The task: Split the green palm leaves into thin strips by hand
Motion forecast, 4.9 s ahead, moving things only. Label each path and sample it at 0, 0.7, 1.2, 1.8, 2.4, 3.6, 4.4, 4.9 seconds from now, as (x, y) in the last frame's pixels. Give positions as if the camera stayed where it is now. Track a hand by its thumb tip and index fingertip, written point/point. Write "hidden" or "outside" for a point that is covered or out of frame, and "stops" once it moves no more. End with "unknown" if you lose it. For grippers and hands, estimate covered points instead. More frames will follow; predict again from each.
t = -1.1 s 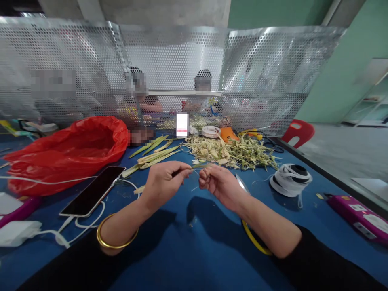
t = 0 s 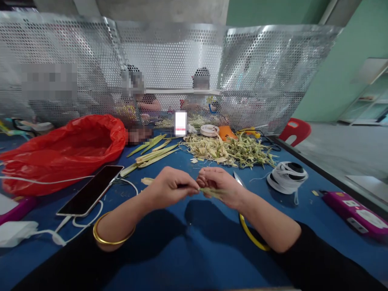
bunch of green palm leaves: (152, 182) (157, 202) (161, 219) (178, 230) (177, 231) (172, 220) (179, 224) (178, 222)
left hand: (197, 191)/(199, 195) (188, 186)/(187, 193) (195, 186)/(194, 190) (200, 190)/(198, 196) (191, 203)/(190, 196) (185, 198)/(185, 201) (187, 201)/(186, 199) (188, 187)/(190, 184)
right hand: (198, 174)/(204, 181) (192, 190)/(196, 198) (196, 176)/(190, 185) (197, 177)/(198, 185) (194, 183)/(194, 190) (193, 189)/(192, 194) (191, 192)/(190, 195) (192, 190)/(192, 192)

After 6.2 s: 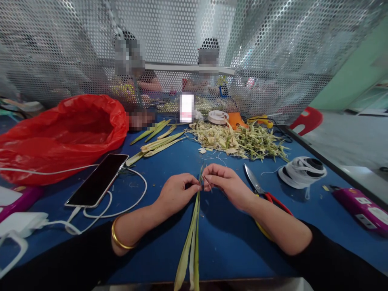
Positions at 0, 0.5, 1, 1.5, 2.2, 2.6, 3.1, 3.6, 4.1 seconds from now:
bunch of green palm leaves: (194, 225) (194, 222) (200, 226) (201, 228) (201, 230) (199, 223) (199, 222) (195, 224) (176, 225)
left hand: (198, 186)/(200, 190) (203, 184)/(202, 187) (203, 182)/(199, 184) (201, 180)/(200, 183) (203, 185)/(202, 188) (204, 181)/(203, 184) (202, 184)/(200, 182) (197, 184)/(202, 185) (198, 182)/(203, 181)
right hand: (206, 177)/(205, 177) (205, 179)/(201, 177) (207, 173)/(207, 176) (205, 174)/(206, 179) (206, 175)/(200, 161) (201, 186)/(205, 190) (204, 181)/(205, 184) (205, 182)/(197, 175) (200, 185)/(198, 177)

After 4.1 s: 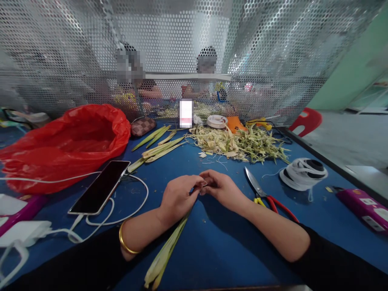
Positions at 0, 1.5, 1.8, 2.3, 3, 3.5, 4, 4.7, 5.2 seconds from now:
bunch of green palm leaves: (178, 231) (186, 232) (175, 229) (187, 231) (183, 223) (179, 220) stops
left hand: (199, 187)/(204, 185) (199, 188)/(201, 187) (198, 187)/(200, 187) (200, 185)/(203, 183) (197, 183)/(200, 180) (200, 183)/(198, 178) (201, 184)/(198, 180) (201, 180)/(200, 182) (203, 181)/(200, 184)
right hand: (201, 189)/(199, 181) (206, 190)/(201, 182) (204, 189)/(200, 183) (202, 186)/(201, 181) (205, 183)/(203, 177) (203, 181)/(203, 178) (202, 190)/(203, 187) (204, 183)/(205, 188) (206, 181)/(207, 186)

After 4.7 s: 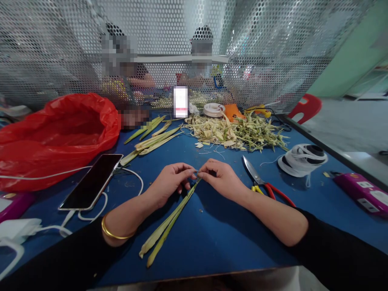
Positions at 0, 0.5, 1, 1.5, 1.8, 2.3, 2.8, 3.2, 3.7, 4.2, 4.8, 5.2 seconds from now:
bunch of green palm leaves: (173, 214) (174, 214) (175, 214) (171, 218) (171, 219) (173, 223) (172, 222) (171, 222) (170, 221) (165, 216) (165, 214) (168, 207)
left hand: (197, 171)/(196, 173) (198, 172)/(196, 175) (199, 175)/(197, 177) (198, 176)/(199, 183) (198, 178)/(198, 178) (199, 188)/(200, 187) (200, 188)/(198, 188) (200, 185)/(196, 185) (200, 182)/(195, 185) (200, 182)/(194, 183) (199, 180)/(190, 178) (197, 172)/(188, 172)
right hand: (200, 173)/(201, 179) (202, 171)/(203, 177) (200, 173)/(201, 178) (201, 173)/(204, 179) (203, 168)/(200, 172) (203, 168)/(198, 167) (206, 167)/(206, 140) (198, 180)/(196, 181) (199, 180)/(197, 184) (201, 178)/(199, 181) (198, 179)/(202, 182) (208, 163)/(216, 181)

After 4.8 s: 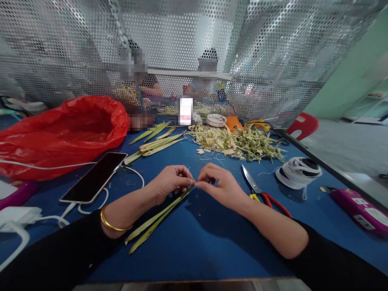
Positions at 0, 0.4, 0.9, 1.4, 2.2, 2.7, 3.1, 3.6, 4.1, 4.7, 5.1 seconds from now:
bunch of green palm leaves: (164, 213) (168, 206) (170, 209) (169, 213) (174, 211) (169, 209) (167, 210) (172, 207) (172, 207) stops
left hand: (200, 182)/(191, 180) (198, 174)/(190, 174) (200, 177)/(192, 177) (195, 177)/(195, 179) (200, 180)/(193, 181) (197, 184)/(192, 184) (195, 179)/(189, 180) (192, 173)/(187, 175) stops
right hand: (198, 181)/(202, 185) (209, 166)/(215, 184) (199, 175)/(201, 180) (198, 180)/(199, 176) (206, 176)/(206, 176) (206, 175)/(206, 178) (208, 174)/(206, 177) (202, 182)/(199, 186) (201, 183)/(197, 188) (199, 186)/(196, 190) (202, 184)/(198, 187)

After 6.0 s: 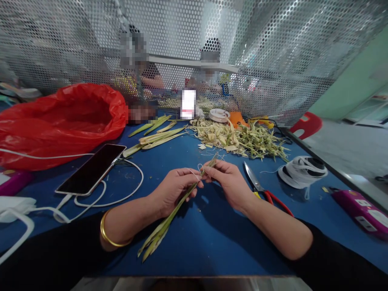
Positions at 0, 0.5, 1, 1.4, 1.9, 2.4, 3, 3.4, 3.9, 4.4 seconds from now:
left hand: (203, 178)/(203, 179) (202, 178)/(202, 182) (204, 178)/(204, 182) (201, 180)/(205, 181) (205, 178)/(203, 182) (203, 175)/(197, 177) (203, 173)/(200, 177) (200, 172)/(199, 170) (201, 173)/(198, 173) (198, 172)/(196, 171)
right hand: (204, 168)/(204, 172) (204, 170)/(204, 173) (205, 170)/(204, 174) (206, 168)/(206, 172) (205, 169)/(205, 173) (212, 160)/(211, 164) (209, 170)/(203, 173) (208, 170)/(205, 171) (205, 171)/(206, 176) (204, 172)/(205, 172)

